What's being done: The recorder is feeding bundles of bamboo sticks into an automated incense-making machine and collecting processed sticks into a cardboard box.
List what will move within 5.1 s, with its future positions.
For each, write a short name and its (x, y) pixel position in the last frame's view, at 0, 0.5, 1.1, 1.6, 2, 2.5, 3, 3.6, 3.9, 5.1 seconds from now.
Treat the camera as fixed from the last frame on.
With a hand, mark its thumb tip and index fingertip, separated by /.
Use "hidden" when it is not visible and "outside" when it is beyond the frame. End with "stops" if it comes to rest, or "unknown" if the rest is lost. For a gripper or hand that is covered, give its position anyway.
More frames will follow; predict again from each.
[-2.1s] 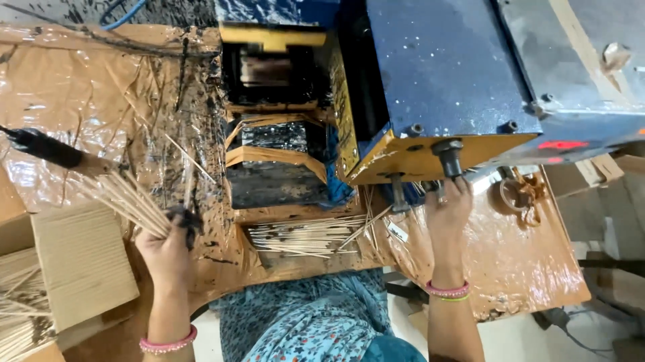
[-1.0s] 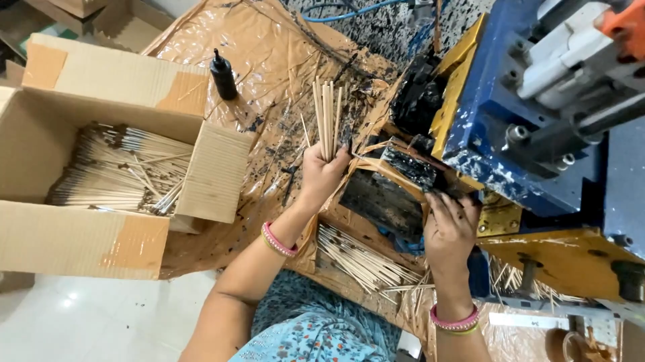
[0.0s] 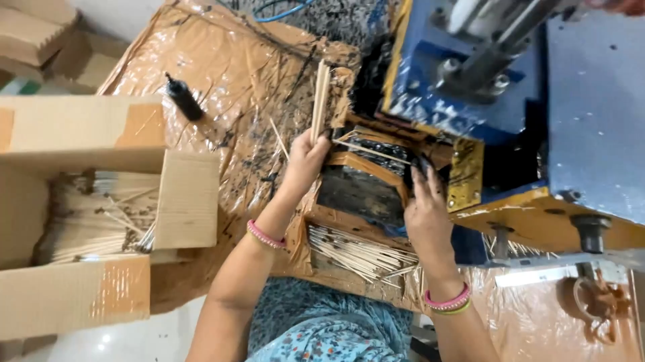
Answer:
small bundle of bamboo sticks: (321, 103) (298, 138) (361, 240) (307, 91) (308, 97) (288, 181) (334, 179) (335, 238) (302, 126) (320, 125)
single bamboo stick: hidden hidden (381, 234) (368, 141) (363, 141) hidden hidden hidden hidden hidden
single bamboo stick: hidden hidden hidden hidden hidden (339, 184) (375, 190) hidden hidden hidden
single bamboo stick: hidden hidden hidden hidden hidden hidden hidden (359, 227) (358, 166) (426, 163)
left hand: (326, 136)/(326, 145) (316, 161)/(322, 164) (341, 241)/(330, 239) (324, 125)/(325, 133) (328, 130)/(329, 137) (309, 205)/(301, 216) (319, 195)/(322, 195) (311, 241)/(313, 234) (315, 159)/(319, 165) (333, 147)/(333, 159)
right hand: (418, 196)/(417, 167) (429, 191)/(430, 179) (412, 246)/(416, 235) (417, 175)/(409, 155) (424, 166)/(422, 160) (511, 254)/(521, 249) (395, 206)/(401, 176) (376, 231)/(374, 220) (409, 184)/(407, 170) (488, 197)/(494, 183)

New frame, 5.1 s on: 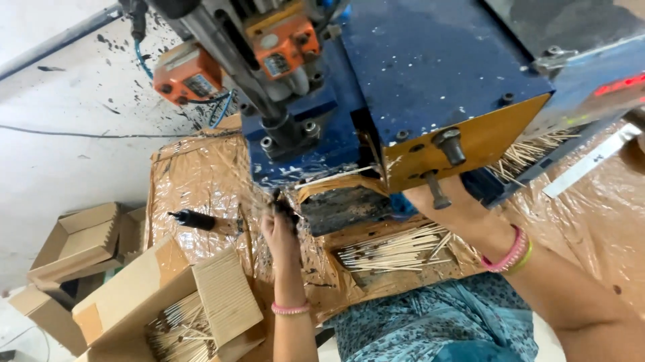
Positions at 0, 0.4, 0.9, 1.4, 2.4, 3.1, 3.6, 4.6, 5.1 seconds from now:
small bundle of bamboo sticks: (257, 196) (303, 241) (248, 169) (252, 172) (252, 182) (275, 200) (347, 264) (238, 192) (352, 235)
single bamboo stick: hidden (330, 227) (320, 174) hidden hidden hidden hidden hidden hidden
single bamboo stick: hidden hidden hidden hidden (308, 186) (333, 177) hidden hidden hidden
single bamboo stick: hidden hidden hidden hidden hidden hidden (368, 245) (304, 183) hidden
left hand: (280, 203)/(285, 212) (312, 259)/(315, 266) (279, 185)/(283, 190) (280, 185)/(284, 185) (274, 200)/(280, 209) (294, 220)/(299, 220) (328, 269)/(328, 271) (260, 204)/(266, 202) (329, 255)/(332, 260)
right hand: (404, 167)/(399, 154) (446, 202)/(441, 184) (372, 166)/(360, 161) (369, 169)/(367, 162) (360, 200)/(355, 191) (390, 169)/(391, 163) (393, 237)/(385, 218) (360, 177)/(353, 170) (419, 222)/(418, 211)

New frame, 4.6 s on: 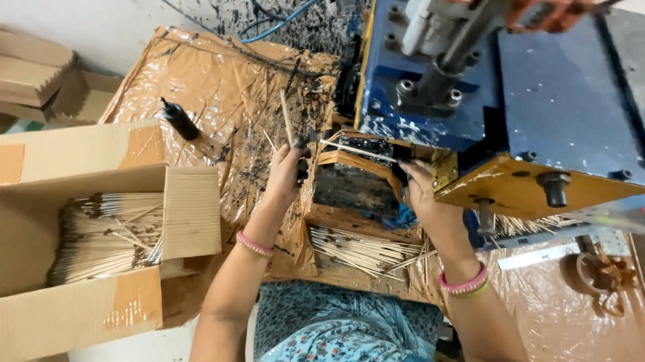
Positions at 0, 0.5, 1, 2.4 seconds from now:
small bundle of bamboo sticks: (287, 121) (375, 222) (294, 105) (348, 150)
single bamboo stick: hidden (394, 226) (347, 147) hidden
left hand: (301, 144)/(307, 147) (345, 229)/(345, 234) (309, 135)/(311, 143) (306, 143)/(305, 156)
right hand: (416, 176)/(414, 166) (442, 243)/(446, 233) (396, 169)/(384, 156) (398, 172)/(388, 161)

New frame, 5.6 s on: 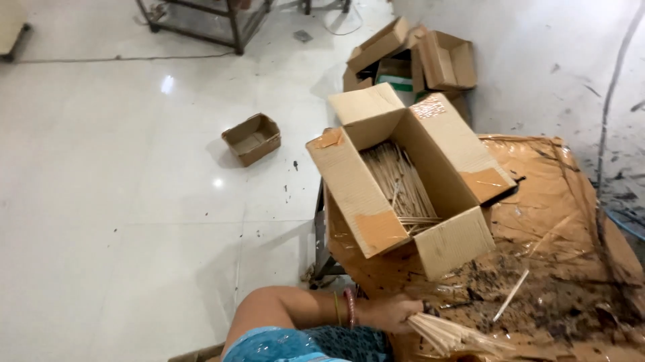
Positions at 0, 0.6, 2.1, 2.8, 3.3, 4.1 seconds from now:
thick bundle of bamboo sticks: (456, 337) (483, 278) (574, 268) (575, 270) (505, 259) (590, 238)
single bamboo stick: hidden hidden hidden outside outside (594, 337)
left hand: (419, 331)/(416, 322) (484, 311)/(499, 308) (560, 308)/(576, 316) (539, 299)/(562, 303) (487, 291)/(509, 287) (567, 283)/(568, 285)
right hand: (462, 354)/(466, 343) outside outside outside outside outside

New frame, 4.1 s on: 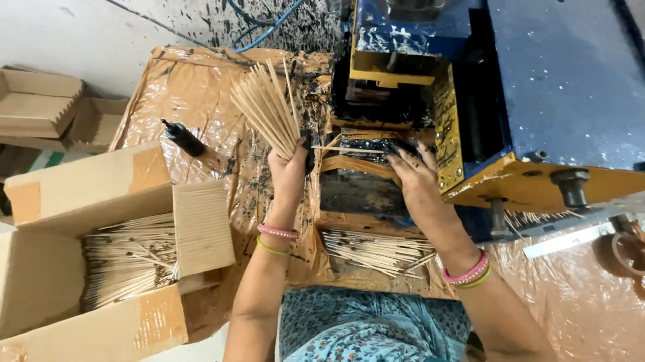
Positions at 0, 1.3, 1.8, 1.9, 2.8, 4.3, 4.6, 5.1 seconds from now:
thick bundle of bamboo sticks: (270, 111) (259, 227) (265, 212) (262, 212) (332, 244) (228, 184) (349, 233) (275, 111)
single bamboo stick: hidden hidden hidden hidden hidden hidden (399, 230) (340, 157)
left hand: (304, 146)/(306, 146) (284, 228)/(280, 218) (285, 225)/(282, 216) (283, 224)/(280, 213) (319, 267)/(308, 261) (266, 208)/(268, 201) (333, 252)/(341, 237) (294, 151)/(297, 142)
right hand: (403, 169)/(392, 156) (551, 244)/(548, 231) (570, 191)/(570, 184) (576, 194)/(576, 189) (409, 244)/(403, 230) (546, 238)/(550, 232) (423, 240)/(422, 233) (389, 173)/(377, 160)

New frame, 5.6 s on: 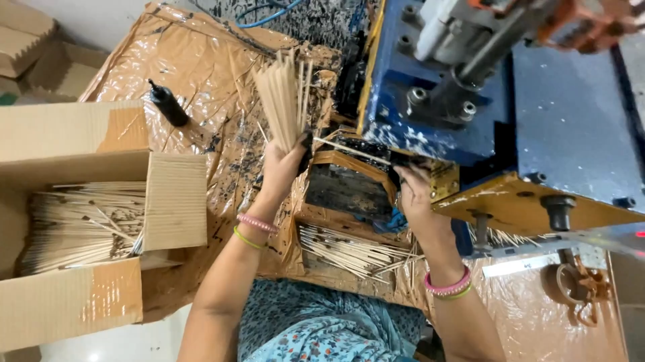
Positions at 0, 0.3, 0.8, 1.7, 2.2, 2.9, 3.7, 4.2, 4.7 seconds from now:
thick bundle of bamboo sticks: (283, 104) (255, 170) (299, 131) (273, 142) (349, 198) (325, 92) (348, 195) (314, 89) (288, 175)
single bamboo stick: hidden hidden hidden hidden hidden hidden (380, 214) (354, 143) (403, 170)
left hand: (304, 144)/(306, 141) (275, 200)/(281, 195) (310, 171)/(314, 169) (293, 176)/(299, 173) (328, 221)/(340, 210) (335, 133)/(336, 135) (326, 211)/(340, 202) (327, 131)/(328, 129) (299, 193)/(302, 193)
right hand: (409, 183)/(403, 168) (531, 258)/(539, 251) (420, 210)/(419, 198) (490, 228)/(490, 228) (418, 236)/(419, 225) (415, 177)/(414, 171) (413, 228)/(417, 227) (413, 186)/(409, 168) (450, 205)/(450, 201)

